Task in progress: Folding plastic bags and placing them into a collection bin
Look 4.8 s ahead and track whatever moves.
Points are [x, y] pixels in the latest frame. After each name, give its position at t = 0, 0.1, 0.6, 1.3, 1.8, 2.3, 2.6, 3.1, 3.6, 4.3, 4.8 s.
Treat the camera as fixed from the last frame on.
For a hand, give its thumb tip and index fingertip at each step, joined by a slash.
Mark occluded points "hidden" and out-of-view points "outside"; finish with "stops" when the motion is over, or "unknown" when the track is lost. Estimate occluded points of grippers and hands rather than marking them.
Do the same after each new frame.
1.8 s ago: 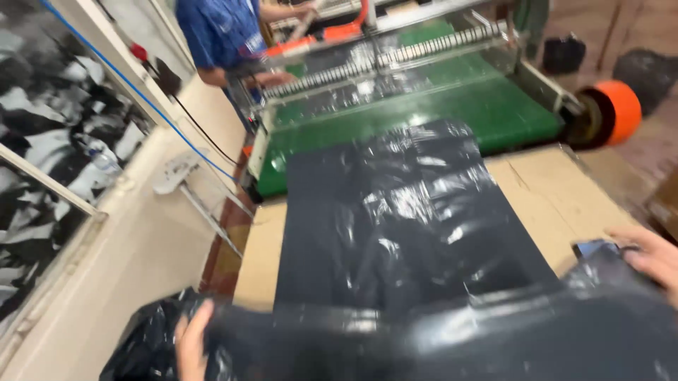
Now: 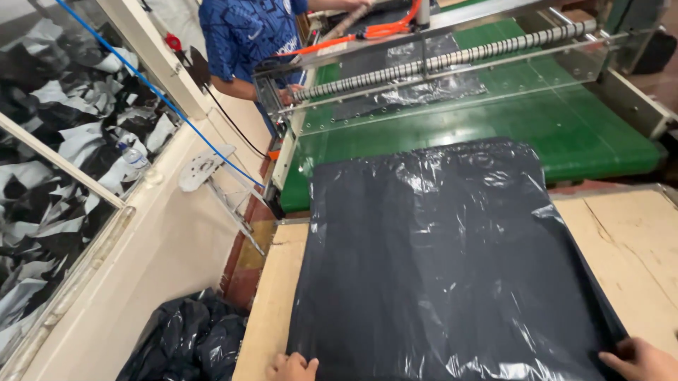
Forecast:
black plastic bag: [440, 265] [434, 267] [440, 270] [438, 276] [457, 316] [451, 320] [463, 318] [438, 289] [423, 287] [452, 344] [461, 333]
left hand: [315, 362]/[306, 371] [311, 360]/[305, 365] [308, 361]/[304, 370] [298, 367]/[295, 373] outside [310, 373]/outside [394, 377]/[392, 346] [432, 301]/[428, 272] [412, 243]/[415, 235] [292, 245]/[317, 254] [403, 258]/[393, 240]
right hand: [595, 352]/[617, 353] [600, 350]/[613, 339] [636, 329]/[623, 336] [608, 363]/[617, 359] outside outside outside [472, 266]/[475, 242] [515, 210]/[541, 201] [596, 293]/[574, 273] [423, 250]/[418, 237]

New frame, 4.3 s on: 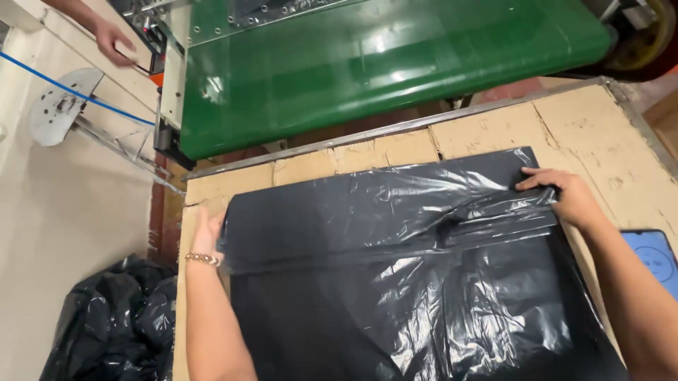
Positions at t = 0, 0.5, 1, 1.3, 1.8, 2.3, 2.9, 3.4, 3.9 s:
black plastic bag: [403, 280] [410, 267] [407, 247] [409, 244] [405, 241] [387, 228] [391, 274] [394, 279] [397, 276]
left hand: [201, 204]/[240, 207] [341, 197]/[328, 177] [271, 206]/[273, 188] [274, 205]/[277, 189] [252, 203]/[258, 196] [186, 194]/[185, 185] [235, 355]/[235, 343] [396, 281]/[380, 251] [290, 318]/[248, 295]
right hand: [538, 203]/[520, 186] [363, 189]/[356, 172] [510, 170]/[508, 155] [478, 220]/[459, 201] [491, 152]/[481, 150] [508, 106]/[520, 102] [539, 284]/[532, 274] [367, 269]/[373, 235] [486, 237]/[502, 204]

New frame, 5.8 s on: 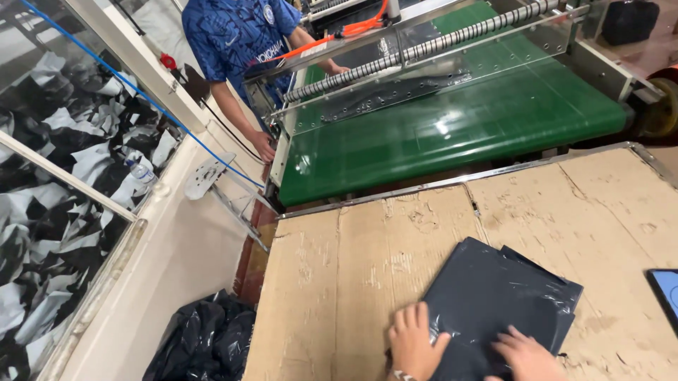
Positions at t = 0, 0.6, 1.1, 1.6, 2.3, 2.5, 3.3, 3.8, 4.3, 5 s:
black plastic bag: [493, 312] [496, 316] [517, 347] outside outside hidden outside hidden hidden hidden
black plastic bag: [392, 76] [392, 76] [392, 76] [392, 76] [392, 76] [392, 76] [392, 76] [392, 76] [412, 154] [421, 249]
left hand: [447, 334]/[423, 308] [455, 310]/[438, 296] [473, 310]/[466, 303] [444, 335]/[437, 331] [394, 327]/[389, 331] [396, 332]/[395, 333] [392, 299]/[392, 303] [385, 216]/[396, 219] [379, 213]/[379, 216] [330, 341]/[335, 321]
right hand: [468, 377]/[478, 331] [510, 330]/[518, 287] [576, 341]/[612, 311] outside unknown

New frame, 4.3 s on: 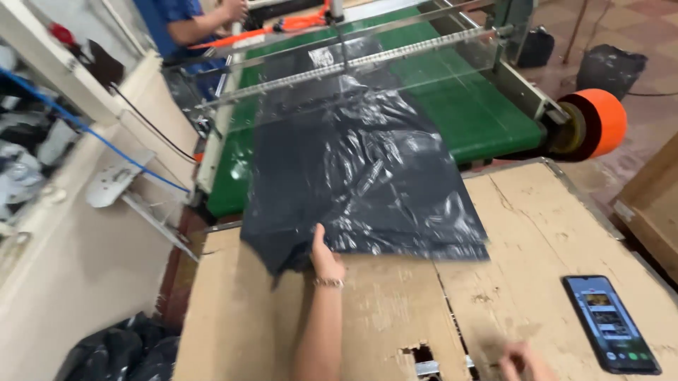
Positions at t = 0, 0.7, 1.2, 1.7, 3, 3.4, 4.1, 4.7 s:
black plastic bag: [355, 164] [390, 355] [384, 330] outside [372, 328] [369, 328] [367, 288] [360, 254]
left hand: [320, 225]/[320, 228] outside/[269, 360] outside outside outside outside [343, 289]/[335, 261] [332, 246]/[322, 225]
right hand: [500, 364]/[503, 365] [461, 284]/[467, 272] [481, 304]/[487, 274] outside [566, 373]/[570, 358] outside [356, 290]/[359, 261] [383, 211]/[389, 193]

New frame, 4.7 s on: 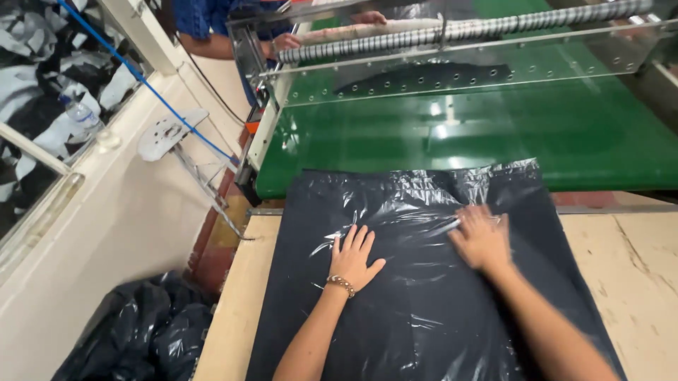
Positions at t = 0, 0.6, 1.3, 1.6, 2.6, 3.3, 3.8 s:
black plastic bag: [424, 291] [416, 290] [441, 370] [444, 360] [452, 342] [439, 361] [440, 357]
left hand: [383, 261]/[373, 232] [353, 222]/[357, 222] [289, 250]/[287, 248] [347, 249]/[336, 231] [280, 233]/[280, 229] outside outside
right hand: [449, 230]/[460, 209] [523, 203]/[530, 181] [579, 310]/[571, 299] [529, 270]/[513, 247] [585, 231]/[586, 224] outside outside

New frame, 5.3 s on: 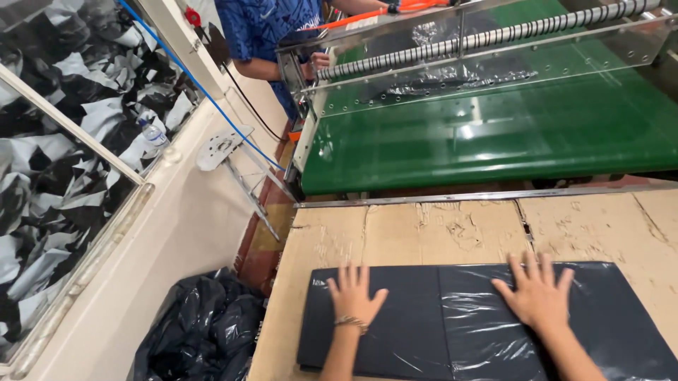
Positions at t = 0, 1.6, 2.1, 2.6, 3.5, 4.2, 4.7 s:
black plastic bag: [471, 323] [523, 357] [505, 364] [498, 361] [517, 370] outside hidden
left hand: [383, 292]/[362, 265] [416, 345]/[413, 352] [424, 378]/[411, 376] [419, 365]/[406, 367] [471, 303]/[468, 293] [486, 370]/[471, 349] outside/[480, 371]

